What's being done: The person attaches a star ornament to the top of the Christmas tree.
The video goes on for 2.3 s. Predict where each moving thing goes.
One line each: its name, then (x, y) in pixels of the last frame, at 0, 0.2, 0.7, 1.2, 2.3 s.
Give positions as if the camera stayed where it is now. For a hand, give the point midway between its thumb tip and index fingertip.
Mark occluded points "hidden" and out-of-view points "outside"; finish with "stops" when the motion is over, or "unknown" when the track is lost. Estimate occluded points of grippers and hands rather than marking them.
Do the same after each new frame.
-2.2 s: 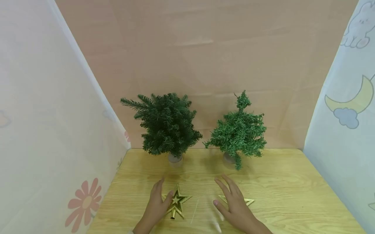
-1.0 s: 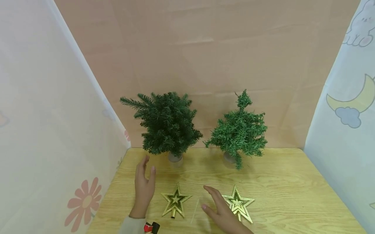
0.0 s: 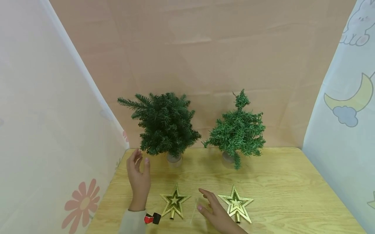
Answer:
left hand: (143, 156) (142, 154) (147, 150) (148, 147) (148, 151)

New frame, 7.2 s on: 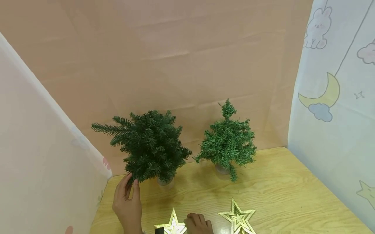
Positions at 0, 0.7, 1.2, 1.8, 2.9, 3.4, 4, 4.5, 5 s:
gold star tree topper: hidden (175, 229) (176, 229) (176, 225) (182, 221) (185, 220) (183, 218) (184, 217) (189, 211)

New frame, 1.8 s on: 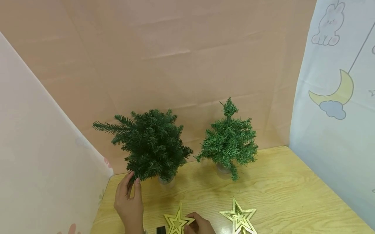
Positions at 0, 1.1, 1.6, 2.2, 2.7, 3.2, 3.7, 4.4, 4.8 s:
gold star tree topper: (178, 224) (183, 220) (186, 219) (184, 216) (185, 216) (190, 210) (197, 195) (196, 181) (196, 179)
right hand: (186, 228) (193, 221) (198, 220) (193, 221) (194, 226) (199, 221) (204, 203) (204, 186) (205, 185)

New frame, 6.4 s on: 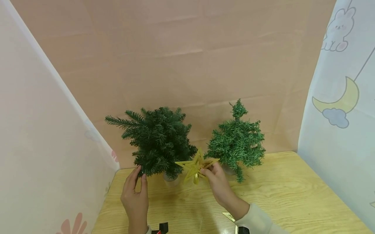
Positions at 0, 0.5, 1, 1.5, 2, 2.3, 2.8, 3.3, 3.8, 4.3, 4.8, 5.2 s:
gold star tree topper: (196, 166) (196, 163) (194, 159) (193, 155) (188, 149) (186, 145) (182, 141) (175, 134) (173, 127) (172, 124) (175, 118) (175, 115)
right hand: (204, 167) (203, 166) (203, 161) (201, 155) (197, 148) (195, 145) (191, 141) (186, 134) (184, 125) (182, 122) (186, 119) (186, 116)

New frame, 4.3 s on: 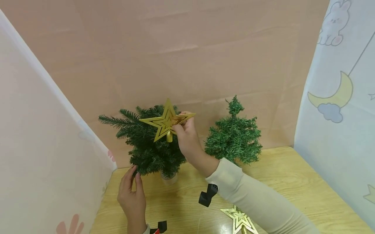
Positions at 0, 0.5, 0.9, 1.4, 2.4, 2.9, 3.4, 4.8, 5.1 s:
gold star tree topper: (167, 122) (170, 115) (170, 112) (165, 109) (158, 104) (157, 104) (154, 102) (148, 109) (148, 110)
right hand: (178, 119) (182, 116) (181, 114) (177, 110) (168, 103) (166, 103) (163, 102) (158, 109) (158, 110)

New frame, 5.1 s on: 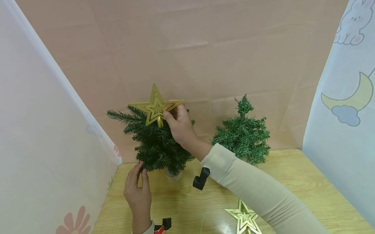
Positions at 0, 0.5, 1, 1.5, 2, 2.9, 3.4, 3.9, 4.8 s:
gold star tree topper: (156, 108) (157, 110) (157, 111) (156, 113) (155, 115) (155, 112) (152, 115) (153, 115) (156, 111)
right hand: (166, 108) (166, 109) (167, 111) (166, 113) (166, 114) (165, 113) (162, 116) (163, 116) (166, 112)

